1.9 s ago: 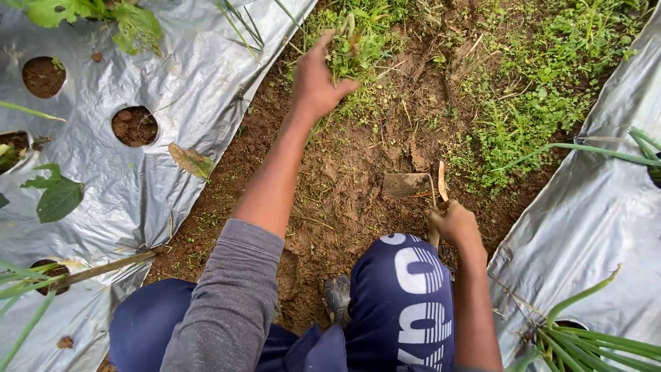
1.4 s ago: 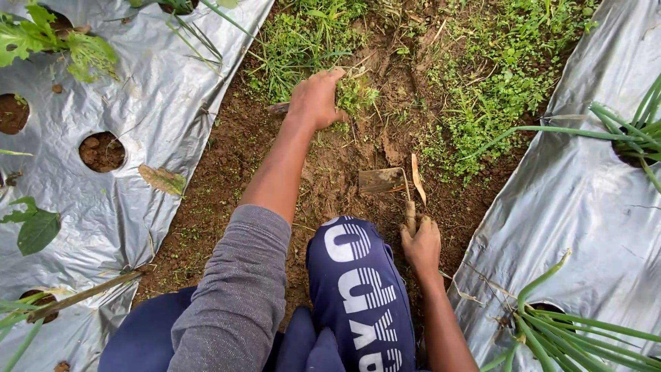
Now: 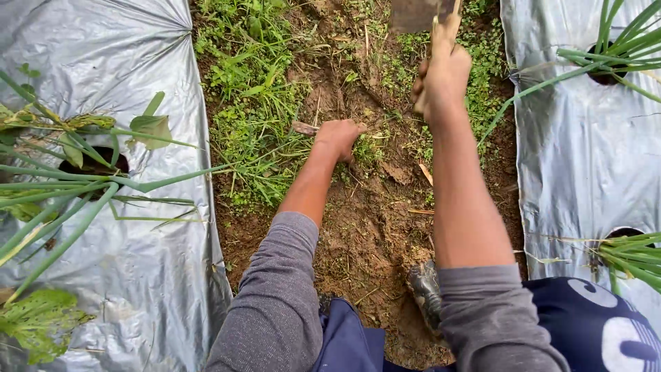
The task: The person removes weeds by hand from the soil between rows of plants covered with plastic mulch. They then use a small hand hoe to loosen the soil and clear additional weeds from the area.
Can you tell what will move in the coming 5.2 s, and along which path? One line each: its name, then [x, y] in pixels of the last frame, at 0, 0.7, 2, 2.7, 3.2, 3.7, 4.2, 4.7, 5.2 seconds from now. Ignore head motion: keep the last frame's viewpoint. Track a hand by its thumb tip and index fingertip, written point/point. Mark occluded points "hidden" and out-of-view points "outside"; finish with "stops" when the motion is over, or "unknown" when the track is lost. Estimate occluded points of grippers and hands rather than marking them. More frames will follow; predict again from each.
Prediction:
small hand hoe with wooden handle: [446, 25] [422, 153] [424, 158] [432, 159] [410, 162] [401, 174] [381, 197] [428, 154] [390, 135]
bunch of green weeds: [362, 145] [350, 194] [355, 194] [358, 194] [362, 190] [363, 188] [343, 202] [349, 216] [349, 218]
left hand: [350, 162]/[350, 144] [348, 189]/[354, 186] [348, 209]/[376, 170] [352, 209]/[376, 161] [357, 208]/[380, 161] [362, 206]/[376, 162] [338, 219]/[354, 175] [343, 235]/[342, 196] [352, 236]/[350, 184]
right hand: [441, 29]/[428, 46] [410, 162]/[399, 168] [415, 170]/[407, 177] [416, 164]/[410, 171] [396, 171]/[390, 176] [391, 184]/[385, 188] [371, 210]/[364, 219] [420, 164]/[412, 171] [381, 147]/[375, 156]

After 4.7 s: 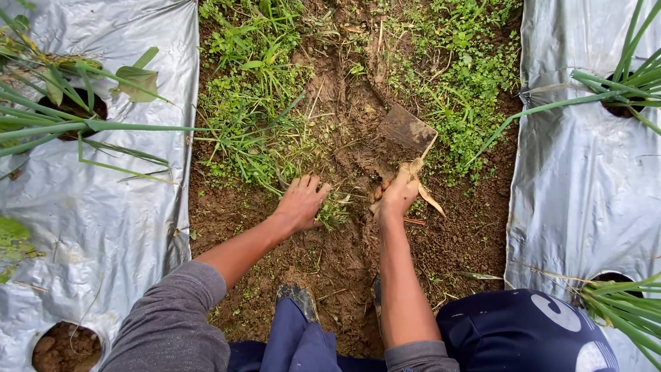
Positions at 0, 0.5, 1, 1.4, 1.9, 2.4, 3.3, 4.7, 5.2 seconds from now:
small hand hoe with wooden handle: [418, 158] [383, 132] [399, 159] [397, 171] [397, 171] [398, 169] [365, 140] [363, 161] [407, 143]
left hand: [320, 227]/[326, 188] [327, 230]/[334, 176] [327, 227]/[336, 176] [329, 226]/[337, 175] [332, 227]/[337, 182] [331, 227]/[341, 177] [335, 227]/[341, 173] [333, 229]/[344, 179] [329, 229]/[345, 181]
right hand: [409, 167]/[399, 173] [372, 143]/[364, 151] [391, 166]/[379, 173] [345, 140]/[356, 133] [335, 175]/[326, 172] [367, 186]/[383, 188] [351, 166]/[349, 163] [362, 192]/[365, 194] [387, 168]/[390, 167]

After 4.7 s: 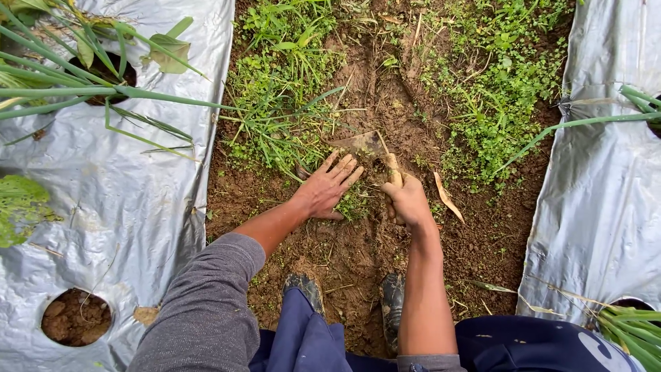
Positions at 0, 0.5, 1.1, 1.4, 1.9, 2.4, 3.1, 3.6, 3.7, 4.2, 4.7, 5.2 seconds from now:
small hand hoe with wooden handle: [387, 156] [435, 142] [372, 138] [392, 118] [374, 152] [353, 136] [370, 179] [491, 129] [484, 141] [458, 175] stops
bunch of green weeds: [349, 202] [350, 201] [350, 203] [351, 204] [349, 203] [349, 202] [363, 223] [363, 218] [369, 191] [380, 175] [356, 169] [357, 175]
left hand: [348, 221]/[364, 173] [343, 222]/[364, 175] [347, 220]/[362, 170] [345, 220]/[361, 172] [345, 220]/[361, 170] [344, 220]/[357, 174] [357, 245]/[372, 197] [356, 238]/[370, 190] [367, 212]/[370, 162] [386, 199]/[369, 160] [359, 188]/[350, 140] [366, 207]/[356, 141]
right hand: [383, 188]/[385, 190] [410, 166]/[414, 165] [368, 176]/[369, 165] [374, 155]/[381, 141] [370, 191]/[368, 180] [355, 174]/[357, 156] [382, 215]/[381, 208] [454, 159]/[464, 156] [451, 166]/[460, 164] [450, 162]/[474, 156] [418, 169]/[428, 160] [410, 176]/[419, 167]

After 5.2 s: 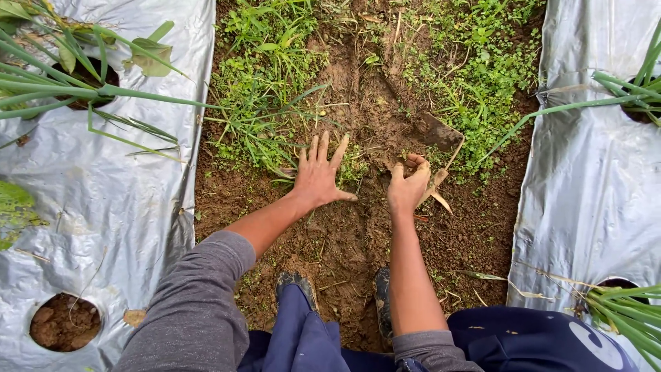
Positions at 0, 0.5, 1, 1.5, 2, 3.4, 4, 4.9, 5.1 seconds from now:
small hand hoe with wooden handle: [444, 170] [444, 169] [414, 156] [383, 188] [366, 188] [379, 172] [459, 171] [434, 162] [434, 162]
bunch of green weeds: [347, 168] [349, 168] [349, 168] [349, 172] [344, 170] [339, 173] [339, 169] [323, 173] [323, 173]
left hand: [357, 201]/[344, 135] [332, 192]/[346, 145] [349, 191]/[349, 146] [350, 190]/[350, 143] [357, 183]/[349, 138] [358, 182]/[350, 152] [370, 174]/[363, 147] [328, 127]/[324, 115] [303, 116]/[299, 101]
right hand: [400, 168]/[408, 159] [415, 183]/[433, 186] [388, 173]/[398, 167] [349, 203]/[364, 199] [340, 208]/[357, 201] [347, 194]/[367, 183] [425, 179]/[440, 178] [376, 133]/[376, 151] [367, 132]/[378, 141]

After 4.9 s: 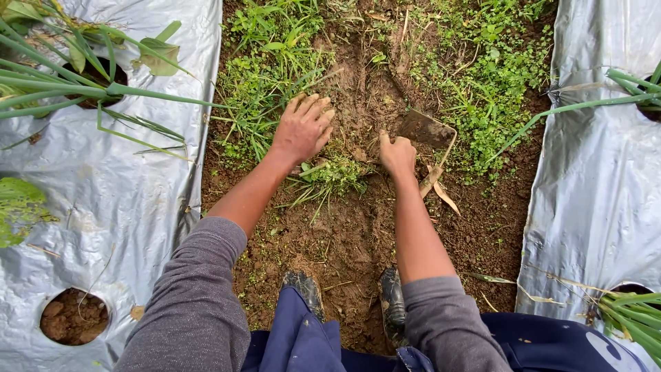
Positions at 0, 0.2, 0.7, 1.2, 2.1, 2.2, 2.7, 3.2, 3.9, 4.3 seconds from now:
left hand: [333, 130]/[329, 117] [309, 118]/[305, 103] [282, 113]/[273, 88] [272, 174]/[285, 113] [263, 136]/[264, 101] [262, 137]/[265, 101] [263, 135]/[266, 100] [260, 133]/[270, 99] [257, 125]/[269, 101] [251, 122]/[256, 112]
right hand: [382, 135]/[381, 153] [373, 134]/[384, 143] [385, 136]/[386, 145] [369, 156]/[372, 168] [298, 148]/[298, 159] [306, 151]/[303, 145] [299, 147]/[299, 133] [294, 127]/[299, 141] [322, 136]/[323, 143] [298, 135]/[298, 107]

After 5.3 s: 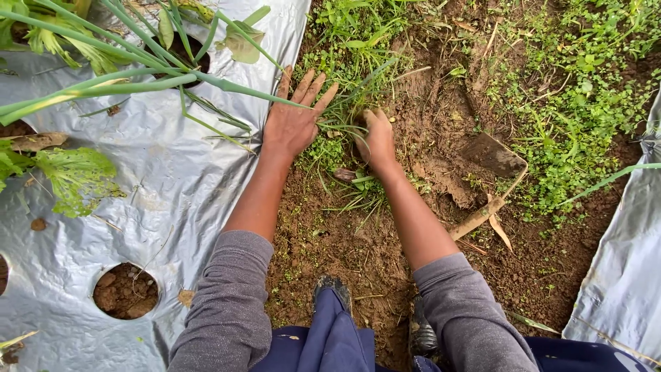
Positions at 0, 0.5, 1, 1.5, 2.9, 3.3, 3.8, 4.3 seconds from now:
tuft of grass: [360, 112] [369, 100] [412, 119] hidden hidden hidden hidden hidden
tuft of grass: hidden hidden hidden [361, 106] [424, 110] [390, 167] hidden hidden
left hand: [316, 123]/[339, 85] [316, 119]/[338, 86] [313, 120]/[336, 87] [314, 121]/[338, 86] [315, 122]/[338, 87] [316, 126]/[334, 100] stops
right hand: [361, 129]/[359, 116] [360, 111]/[363, 103] [396, 129]/[400, 127] [363, 130]/[363, 123] [419, 128]/[423, 125] [406, 184]/[402, 173] [379, 133]/[384, 134] [375, 121]/[380, 127]

